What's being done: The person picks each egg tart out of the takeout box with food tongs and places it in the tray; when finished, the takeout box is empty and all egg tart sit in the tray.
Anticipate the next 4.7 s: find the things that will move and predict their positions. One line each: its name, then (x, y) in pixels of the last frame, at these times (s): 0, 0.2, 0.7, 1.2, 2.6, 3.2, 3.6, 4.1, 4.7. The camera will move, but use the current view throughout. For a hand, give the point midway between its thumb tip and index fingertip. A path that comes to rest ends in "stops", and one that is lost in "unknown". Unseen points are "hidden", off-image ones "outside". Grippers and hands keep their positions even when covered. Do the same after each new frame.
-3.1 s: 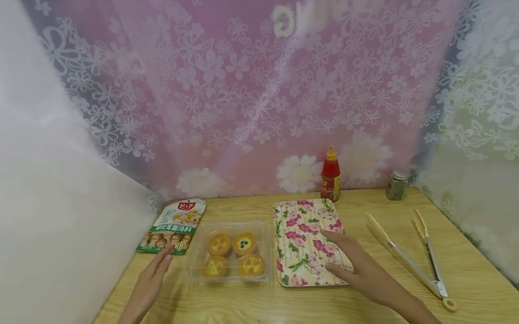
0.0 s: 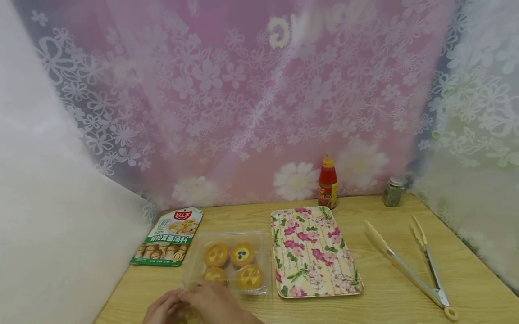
clear plastic hinged takeout box: (228, 262) (228, 262) (228, 262) (228, 262) (227, 261) (228, 257) (228, 254) stops
right hand: (188, 306) (191, 302) (190, 302) (190, 303) (189, 302) (194, 288) (199, 275) (257, 222) (275, 221)

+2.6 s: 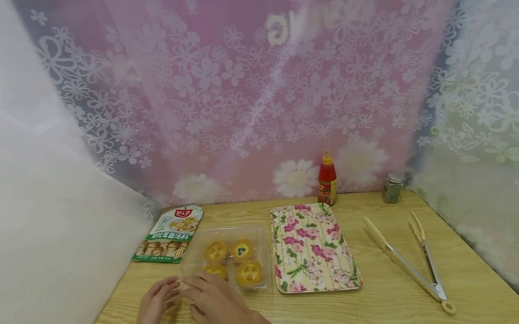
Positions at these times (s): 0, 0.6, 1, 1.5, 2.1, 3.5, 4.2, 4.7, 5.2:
clear plastic hinged takeout box: (228, 257) (228, 253) (228, 250) (230, 250) (231, 248) (230, 245) (233, 249) stops
left hand: (184, 276) (187, 252) (187, 243) (183, 236) (188, 222) (196, 253) (197, 252) (195, 256) (197, 259)
right hand: (191, 298) (195, 284) (199, 270) (256, 219) (275, 218) (271, 212) (274, 220) (301, 217) (322, 216)

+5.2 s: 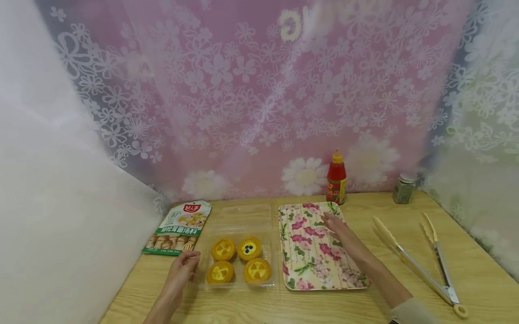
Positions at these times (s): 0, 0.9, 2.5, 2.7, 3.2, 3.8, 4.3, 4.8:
metal food tongs with cream tips: (423, 260) (423, 260) (430, 261) (429, 260) (422, 251) (395, 245) (364, 248) (334, 253)
right hand: (330, 215) (388, 223) (440, 261) (439, 261) (432, 250) (400, 239) (374, 244) (341, 251)

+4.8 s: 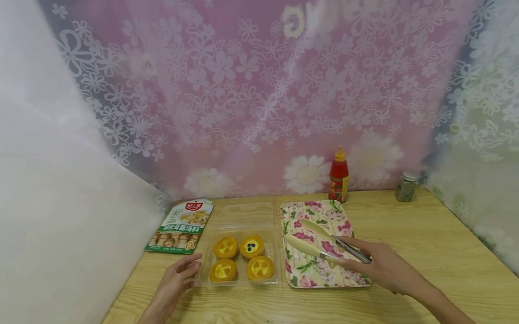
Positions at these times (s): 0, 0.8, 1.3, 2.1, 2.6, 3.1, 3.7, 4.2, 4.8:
metal food tongs with cream tips: (337, 251) (297, 256) (286, 255) (274, 254) (270, 254) (271, 255) (275, 255) (275, 251) (303, 231)
egg tart with blueberries: (251, 247) (251, 247) (251, 247) (251, 247) (251, 247) (252, 247) (254, 244) (252, 238) (280, 216)
right hand: (344, 249) (301, 254) (290, 254) (278, 258) (277, 266) (277, 264) (277, 259) (279, 252) (310, 234)

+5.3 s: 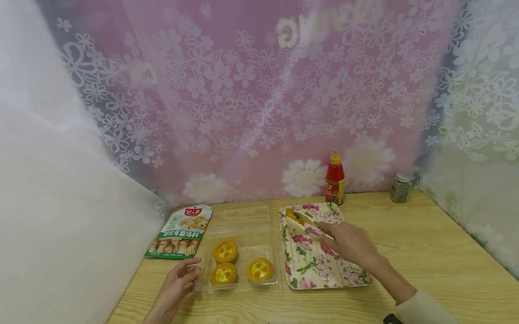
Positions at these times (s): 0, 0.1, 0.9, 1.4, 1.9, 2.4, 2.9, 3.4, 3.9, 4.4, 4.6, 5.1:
metal food tongs with cream tips: (315, 230) (316, 230) (313, 229) (312, 229) (311, 228) (311, 228) (313, 221) (306, 227) (298, 232) (280, 248) (274, 251) (266, 251)
right hand: (321, 233) (321, 232) (318, 228) (317, 228) (317, 228) (318, 227) (322, 220) (315, 223) (305, 229) (286, 244) (280, 248) (271, 249)

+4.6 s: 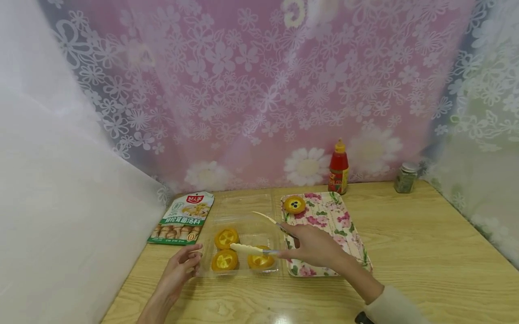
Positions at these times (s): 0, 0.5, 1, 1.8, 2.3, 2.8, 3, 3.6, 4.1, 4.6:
metal food tongs with cream tips: (276, 241) (267, 241) (260, 245) (248, 246) (243, 247) (245, 246) (247, 244) (257, 246) (267, 245) (281, 236)
egg tart with yellow fruit pieces: (226, 238) (226, 238) (226, 238) (226, 238) (226, 238) (227, 238) (228, 237) (233, 234) (242, 232) (255, 220)
right hand: (282, 238) (272, 239) (264, 242) (255, 251) (251, 255) (253, 255) (254, 253) (262, 247) (273, 244) (288, 236)

